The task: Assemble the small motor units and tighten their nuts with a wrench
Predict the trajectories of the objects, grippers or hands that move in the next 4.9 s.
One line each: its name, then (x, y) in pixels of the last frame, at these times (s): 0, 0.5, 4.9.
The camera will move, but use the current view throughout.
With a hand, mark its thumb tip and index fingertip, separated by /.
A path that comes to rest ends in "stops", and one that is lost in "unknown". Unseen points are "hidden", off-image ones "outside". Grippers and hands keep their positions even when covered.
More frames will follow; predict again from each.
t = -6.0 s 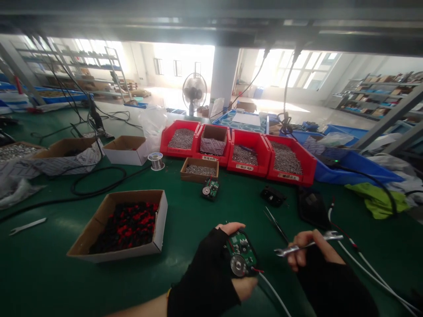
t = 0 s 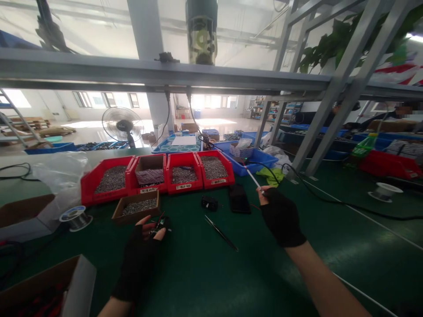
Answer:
small black motor unit with circuit board: (161, 225) (163, 255) (179, 271)
white cable with red wire tip: (255, 181) (187, 255) (195, 285)
left hand: (163, 225)/(150, 216) (160, 259)/(162, 254) (179, 278)/(182, 252)
right hand: (258, 193)/(256, 194) (202, 277)/(195, 277) (209, 281)/(201, 283)

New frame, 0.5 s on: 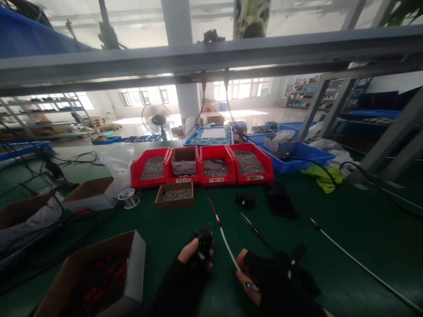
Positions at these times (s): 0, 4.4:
small black motor unit with circuit board: (204, 244) (221, 264)
white cable with red wire tip: (229, 250) (240, 284)
left hand: (201, 247)/(202, 243) (227, 274)/(221, 244)
right hand: (244, 276)/(235, 273) (254, 283)/(245, 283)

